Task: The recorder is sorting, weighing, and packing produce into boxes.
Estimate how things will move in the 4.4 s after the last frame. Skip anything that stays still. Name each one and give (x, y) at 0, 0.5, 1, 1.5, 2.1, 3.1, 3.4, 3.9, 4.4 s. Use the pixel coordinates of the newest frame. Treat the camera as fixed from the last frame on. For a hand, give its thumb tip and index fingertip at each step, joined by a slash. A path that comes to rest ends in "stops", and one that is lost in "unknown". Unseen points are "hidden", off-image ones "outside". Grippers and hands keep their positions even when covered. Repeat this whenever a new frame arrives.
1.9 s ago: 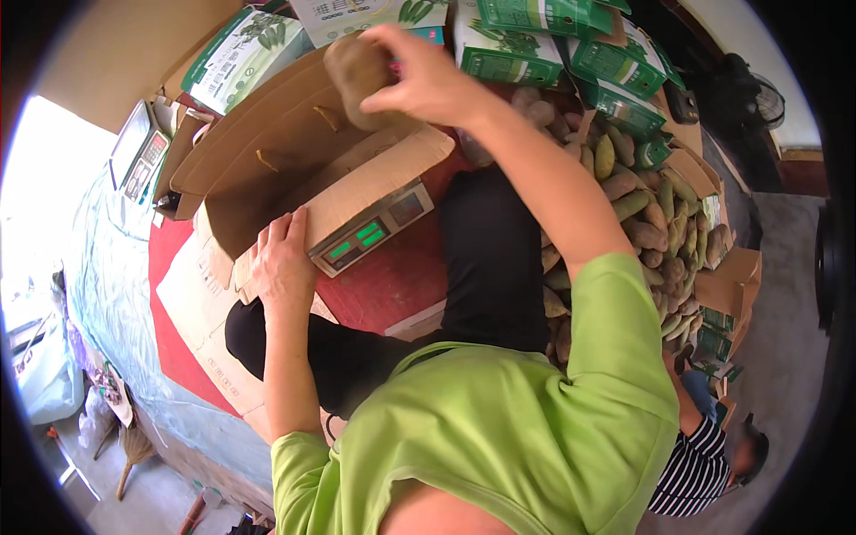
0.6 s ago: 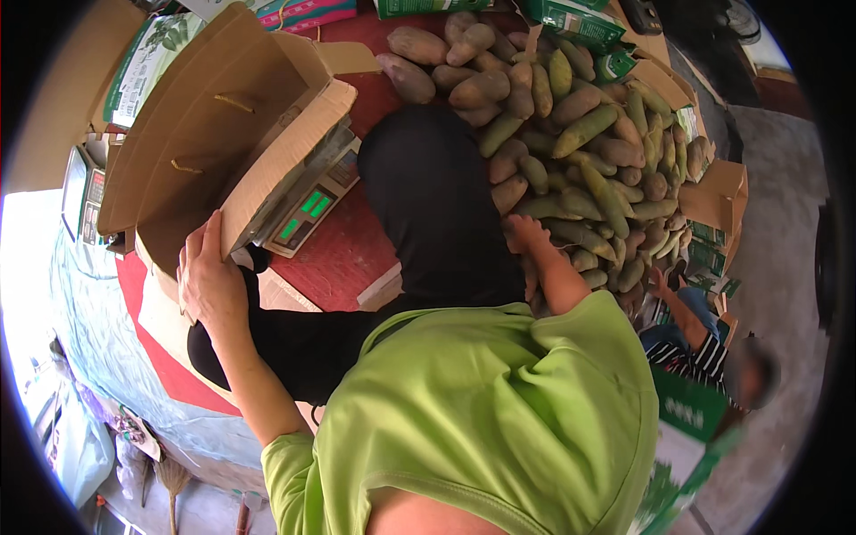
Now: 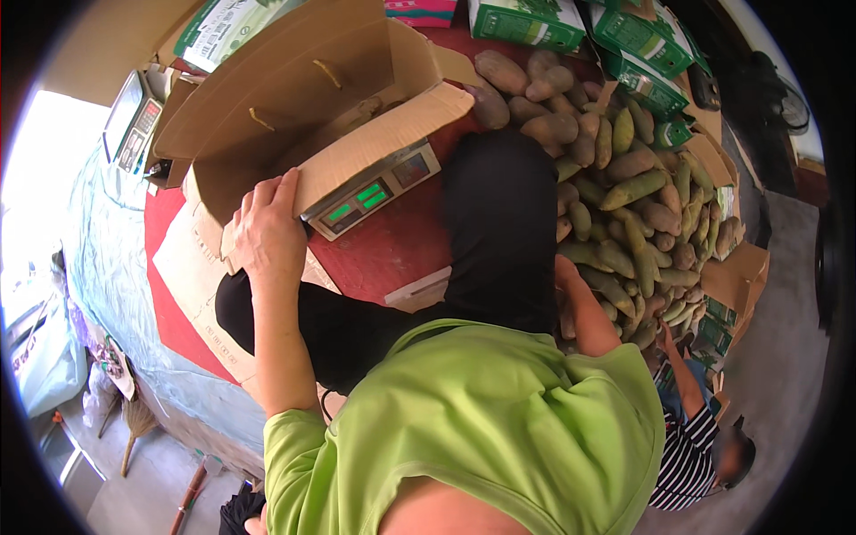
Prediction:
open cardboard produce box with yellow handles: (310, 123) (305, 128) (303, 133) (298, 130) (317, 114) (318, 113) (316, 106) (313, 112) (304, 120)
long green radish: hidden hidden (477, 41) (323, 123) (343, 116) stops
right hand: (537, 274)/(538, 259) (563, 208)/(574, 190) (511, 65)/(511, 23) (334, 101)/(317, 79) (532, 183)/(533, 172) (568, 224)/(578, 197) (570, 227)/(572, 202) (577, 228)/(578, 219) (605, 188)/(618, 161)

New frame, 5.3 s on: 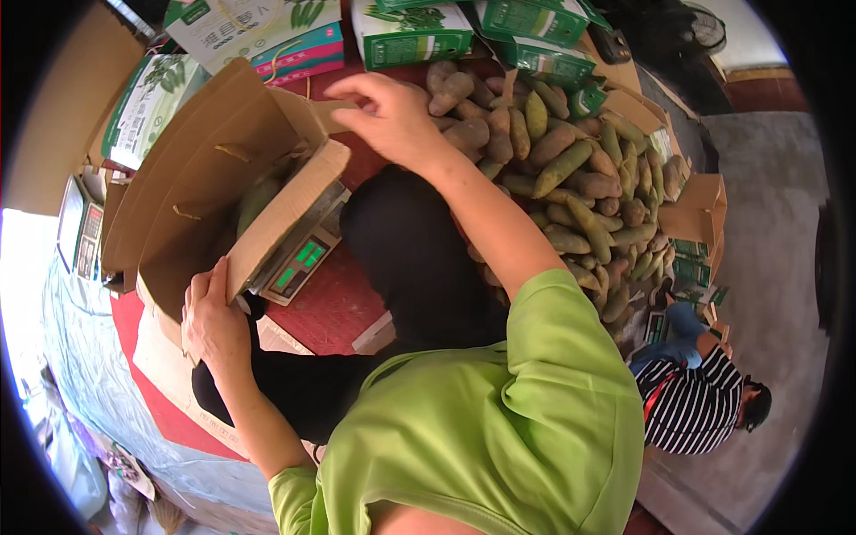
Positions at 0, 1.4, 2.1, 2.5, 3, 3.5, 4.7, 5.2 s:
open cardboard produce box with yellow handles: (227, 194) (230, 189) (225, 206) (222, 209) (220, 213) (227, 192) (230, 201) (226, 205)
yellow-green radish: hidden hidden (560, 205) (496, 103) (225, 189) (225, 220) stops
right hand: (343, 117)/(339, 95) (569, 233)/(574, 211) (555, 227)/(564, 204) (505, 102)/(511, 81) (252, 129)/(246, 106) (451, 199)/(453, 190) (553, 247)/(550, 235) (527, 226)/(535, 205)

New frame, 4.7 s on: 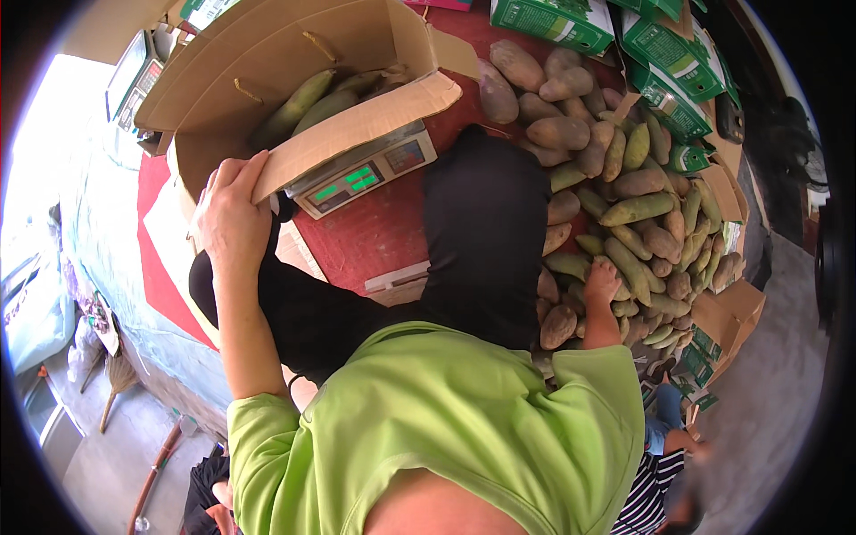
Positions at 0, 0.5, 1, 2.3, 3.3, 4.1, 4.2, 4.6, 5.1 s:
open cardboard produce box with yellow handles: (301, 96) (294, 99) (288, 105) (296, 110) (315, 87) (302, 95) (299, 91) (295, 97) (287, 109)
dark green radish: (572, 266) (578, 265) (573, 116) (330, 85) stops
large brown sweet potato: (558, 326) (558, 326) (558, 326) (558, 326) (558, 326) (554, 321) (558, 309) (591, 179) (419, 2)
right hand: (595, 276)/(597, 264) (582, 245)/(599, 229) (581, 123)/(600, 102) (549, 194)/(550, 186) (571, 296)/(579, 293) (550, 323)/(568, 296) (554, 312)/(571, 283) (583, 197)/(618, 167) (417, 15)/outside

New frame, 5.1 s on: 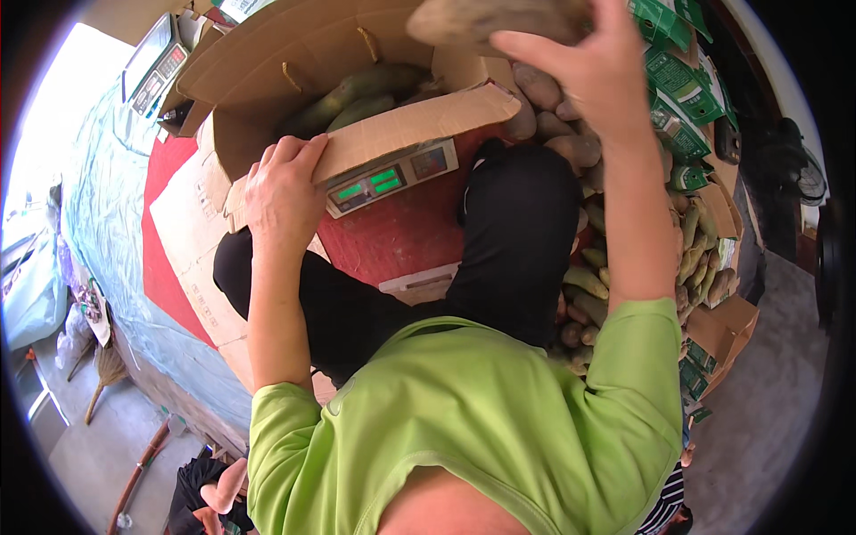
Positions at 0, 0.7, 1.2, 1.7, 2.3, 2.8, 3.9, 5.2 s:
open cardboard produce box with yellow handles: (345, 96) (346, 101) (350, 98) (350, 82) (332, 85) (320, 84) (118, 222) (204, 351)
large brown sweet potato: (495, 20) (407, 70) (407, 70) (407, 70) (407, 70) (407, 70) (407, 70) hidden
left hand: (311, 177)/(323, 137) (312, 175)/(325, 137) (333, 163)/(332, 133) (326, 156)/(315, 130) (311, 161)/(301, 152) (304, 162)/(300, 153) (115, 337)/(113, 335) (202, 245)/(201, 235)
right hand: (511, 33)/outside (527, 55)/(531, 33) (556, 243)/(556, 240) (547, 217)/(549, 210) (483, 22)/(484, 11) outside (81, 122)/(89, 106) (447, 55)/(448, 53)

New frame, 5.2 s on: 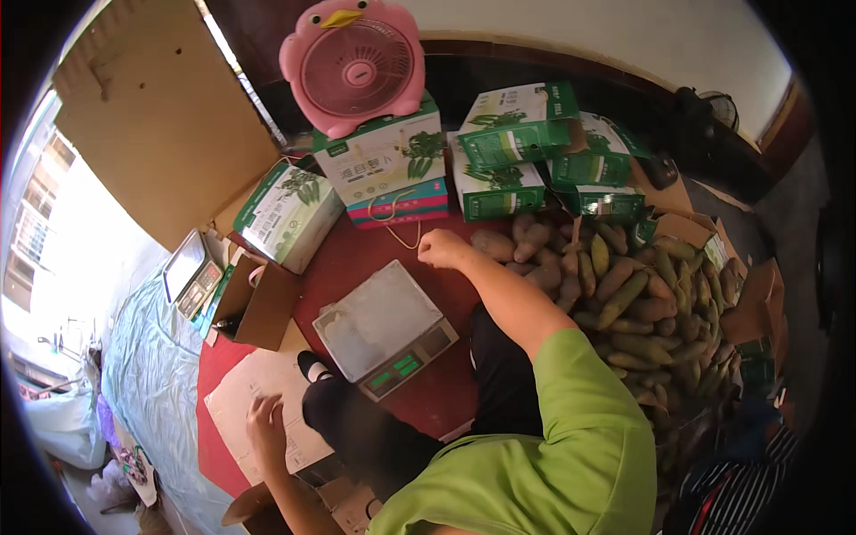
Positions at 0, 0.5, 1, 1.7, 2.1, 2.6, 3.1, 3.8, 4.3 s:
green and white radish gift box: (519, 124) (519, 124) (529, 127) (546, 168) (453, 202) (344, 284) (358, 293) (354, 286) (355, 279)
left hand: (278, 410)/(276, 404) (399, 344)/(399, 335) (399, 341)/(400, 332) (394, 336)/(392, 326) (362, 323)/(352, 303) (308, 313)/(259, 298) (331, 328)/(321, 322) (328, 335)/(319, 326) (327, 338)/(319, 328)
right hand: (420, 259)/(421, 257) (525, 180)/(537, 169) (527, 151)/(535, 152) (592, 132)/(593, 146) (472, 173)/(480, 162) (436, 253)/(428, 246) (447, 256)/(442, 250) (443, 117)/(451, 100) (429, 107)/(430, 89)

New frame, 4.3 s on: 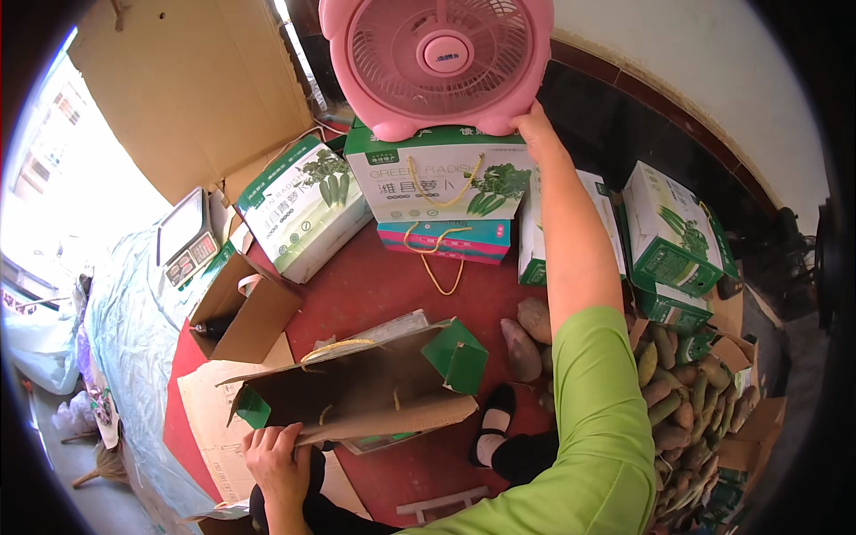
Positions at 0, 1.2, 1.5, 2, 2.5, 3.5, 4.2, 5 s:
green and white radish gift box: (354, 381) (357, 383) (360, 386) (350, 405) (355, 418) (376, 401) (385, 395) (368, 413)
right hand: (510, 120)/(517, 94) (509, 119)/(522, 101) (512, 124)/(522, 105) (521, 292)/(517, 280) (534, 427)/(534, 418) (541, 455)/(541, 449) (543, 474)/(542, 469) (544, 463)/(544, 450)

